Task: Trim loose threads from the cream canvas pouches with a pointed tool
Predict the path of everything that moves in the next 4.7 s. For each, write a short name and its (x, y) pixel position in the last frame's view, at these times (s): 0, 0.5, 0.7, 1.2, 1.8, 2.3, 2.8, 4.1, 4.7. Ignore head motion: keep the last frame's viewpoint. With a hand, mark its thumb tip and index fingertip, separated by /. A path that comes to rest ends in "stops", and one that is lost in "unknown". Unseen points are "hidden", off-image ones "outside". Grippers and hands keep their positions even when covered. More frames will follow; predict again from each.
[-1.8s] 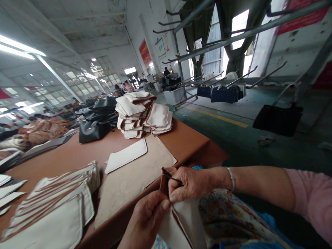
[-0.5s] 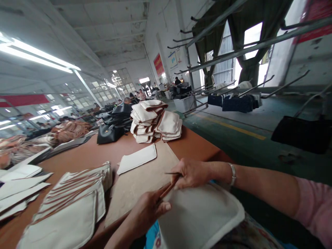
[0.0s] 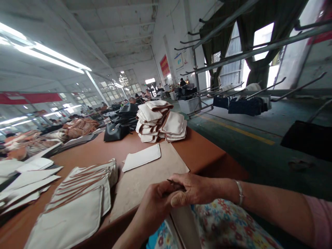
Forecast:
cream canvas pouch with brown lining: (183, 225) (197, 223) (197, 222) (199, 220) (201, 220) (196, 220) (192, 223) (197, 222) (192, 221)
thin dark pointed tool: (174, 183) (188, 174) (188, 177) (186, 174) (186, 173) (190, 172) (196, 182) (193, 176) (197, 166)
left hand: (184, 195)/(180, 205) (180, 204)/(179, 206) (183, 198)/(180, 206) (184, 197)/(184, 204) (181, 192)/(185, 200) (186, 188)/(182, 198) (183, 188)/(185, 202) (187, 193)/(182, 207) (185, 200)/(182, 205)
right hand: (177, 209)/(170, 194) (183, 199)/(183, 196) (184, 194)/(186, 196) (184, 190)/(187, 192) (186, 193)/(186, 192) (187, 190)/(186, 190) (189, 196)/(189, 198) (187, 197)/(191, 199) (199, 167)/(194, 184)

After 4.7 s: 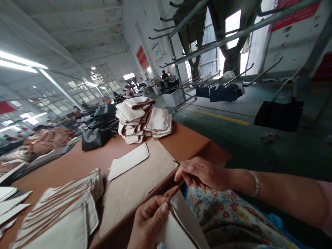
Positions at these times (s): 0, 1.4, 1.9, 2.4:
cream canvas pouch with brown lining: (179, 223) (182, 223) (184, 224) (187, 225)
thin dark pointed tool: (179, 165) (200, 216) (177, 163) (172, 185)
right hand: (180, 166)/(178, 184) (189, 210)/(196, 225) (175, 175)/(174, 180) (174, 205)/(183, 202)

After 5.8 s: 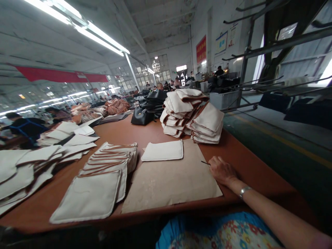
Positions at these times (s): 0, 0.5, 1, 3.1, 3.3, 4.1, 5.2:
cream canvas pouch with brown lining: (163, 151) (163, 151) (163, 151) outside outside outside outside
thin dark pointed tool: (206, 163) (206, 165) (208, 165) outside outside outside (228, 233)
right hand: (212, 167)/(211, 167) (212, 166)/(212, 167) (212, 166)/(211, 166) outside/(246, 245) unknown

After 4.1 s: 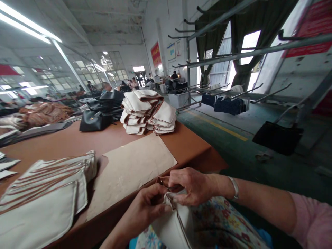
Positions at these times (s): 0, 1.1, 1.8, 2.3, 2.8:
cream canvas pouch with brown lining: (174, 223) (172, 215) (172, 218) (179, 214) (181, 210)
thin dark pointed tool: (174, 187) (172, 174) (187, 203) (181, 178) (187, 166)
right hand: (174, 202)/(174, 194) (171, 197)/(172, 192) (180, 200)/(178, 203) (180, 202)/(182, 202) (187, 189)/(187, 189)

